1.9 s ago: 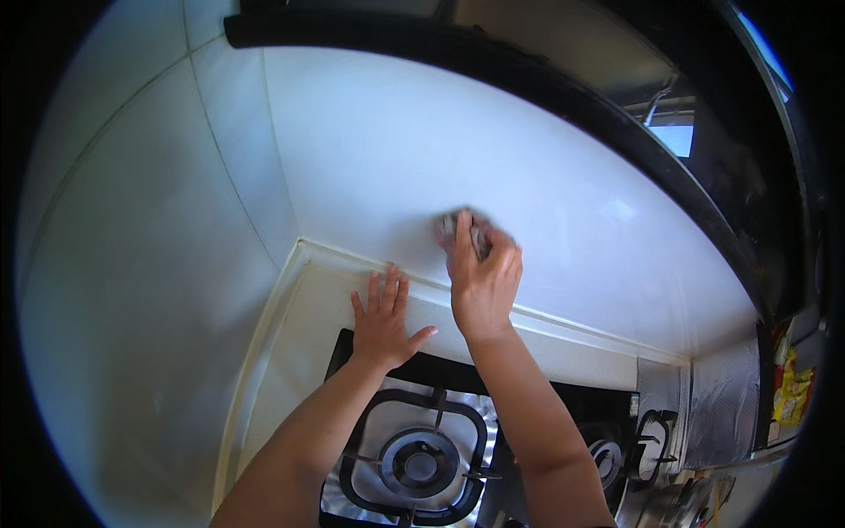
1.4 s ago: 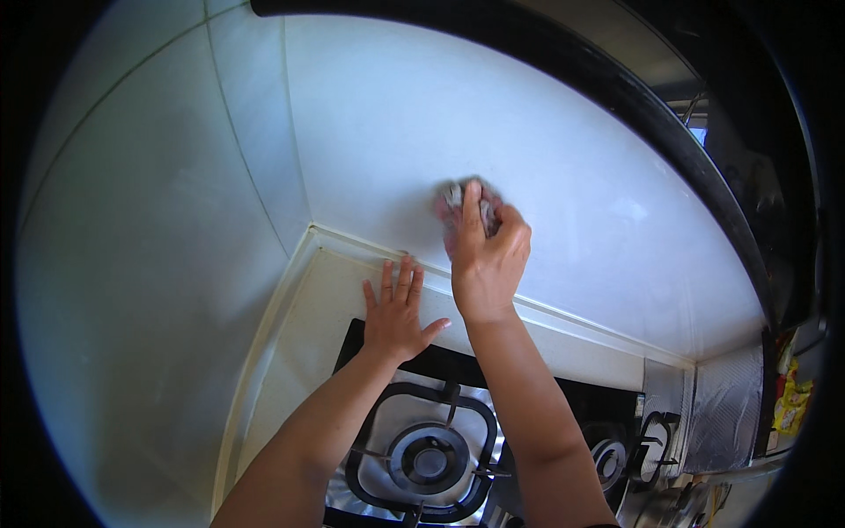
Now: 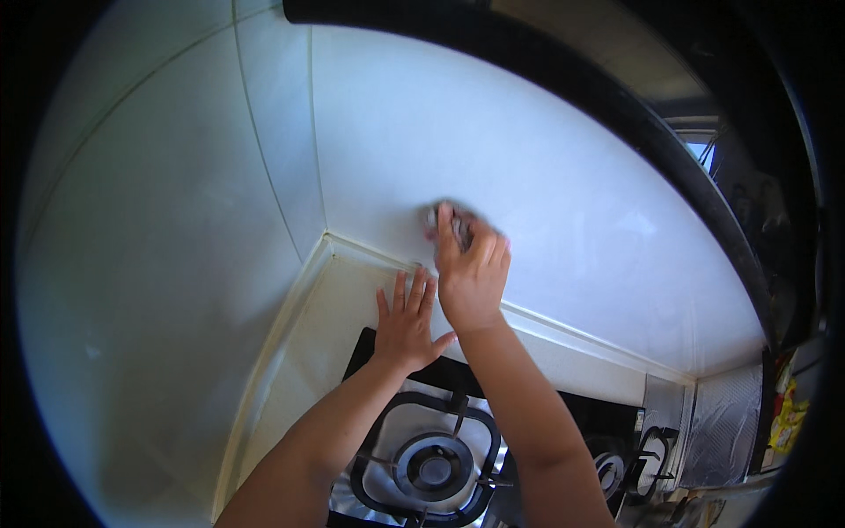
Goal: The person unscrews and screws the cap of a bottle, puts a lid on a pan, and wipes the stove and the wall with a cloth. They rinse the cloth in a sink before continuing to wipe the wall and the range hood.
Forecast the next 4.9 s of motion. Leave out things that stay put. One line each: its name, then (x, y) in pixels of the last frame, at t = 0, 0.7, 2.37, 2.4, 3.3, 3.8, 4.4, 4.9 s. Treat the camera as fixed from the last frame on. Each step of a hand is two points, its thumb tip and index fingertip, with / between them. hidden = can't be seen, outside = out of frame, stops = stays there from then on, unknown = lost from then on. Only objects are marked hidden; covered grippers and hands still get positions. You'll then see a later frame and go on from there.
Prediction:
pink and grey cleaning cloth: (453, 227) (461, 242) (485, 227) (491, 207) (541, 243) (527, 272) (495, 258) (463, 212)
right hand: (452, 245)/(447, 207) (461, 255)/(458, 219) (476, 236)/(471, 200) (482, 229)/(475, 191) (514, 267)/(499, 238) (503, 292)/(496, 266) (478, 288)/(482, 290) (440, 252)/(451, 253)

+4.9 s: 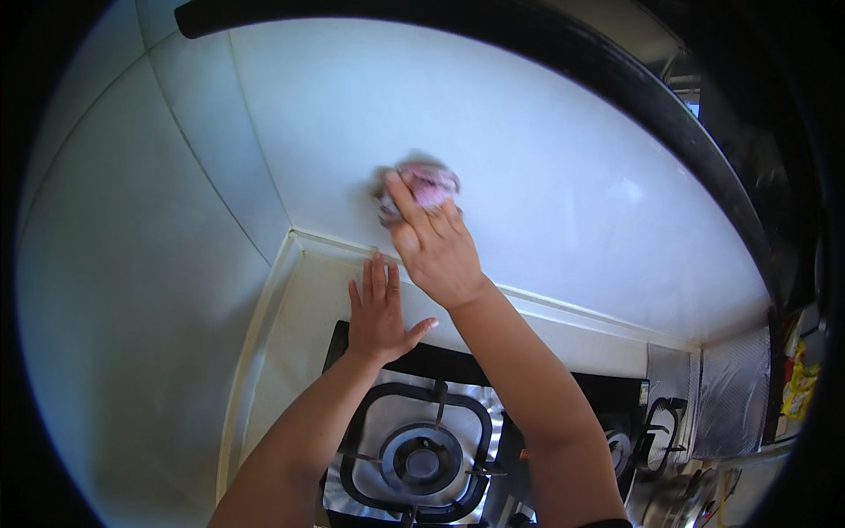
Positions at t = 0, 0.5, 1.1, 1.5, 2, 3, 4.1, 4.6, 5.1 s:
pink and grey cleaning cloth: (420, 191) (422, 181) (499, 281) (542, 255) (493, 278) (479, 275) (563, 308) (462, 283) (437, 266)
right hand: (400, 237)/(412, 236) (404, 226)/(411, 224) (501, 292)/(508, 293) (541, 263)/(544, 251) (485, 298)/(490, 296) (480, 305)/(479, 298) (558, 304)/(579, 302) (462, 282)/(479, 275) (440, 262)/(455, 271)

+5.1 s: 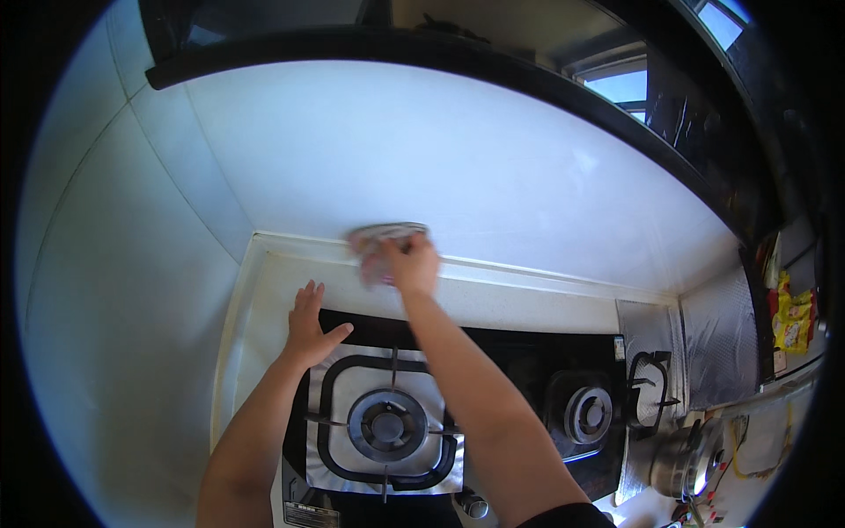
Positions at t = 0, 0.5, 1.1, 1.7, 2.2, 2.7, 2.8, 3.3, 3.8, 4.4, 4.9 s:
pink and grey cleaning cloth: (384, 247) (413, 262) (537, 270) (441, 265) (525, 294) (614, 317) (608, 310) (481, 307) (538, 283) (372, 257) (269, 230)
right hand: (386, 243)/(402, 250) (422, 243)/(429, 259) (553, 261)/(559, 267) (454, 268)/(466, 261) (510, 304)/(522, 291) (610, 312)/(620, 302) (598, 318)/(612, 306) (483, 306)/(492, 284) (535, 286)/(545, 283) (356, 263)/(386, 250) (262, 259)/(269, 250)

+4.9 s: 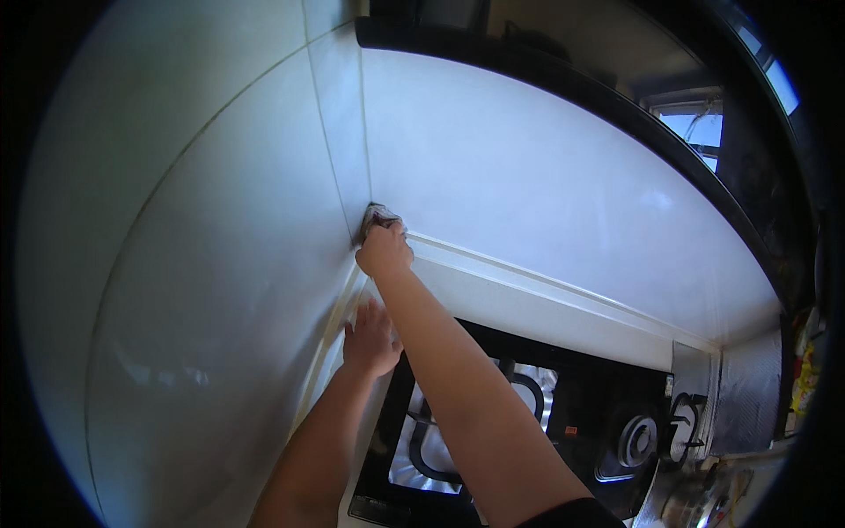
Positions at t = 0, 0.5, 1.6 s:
pink and grey cleaning cloth: (379, 222) (523, 301) (352, 322)
left hand: (401, 341)/(383, 308) (394, 336)/(376, 306) (355, 451)/(336, 432)
right hand: (369, 250)/(374, 241) (533, 316)/(528, 285) (342, 345)/(347, 331)

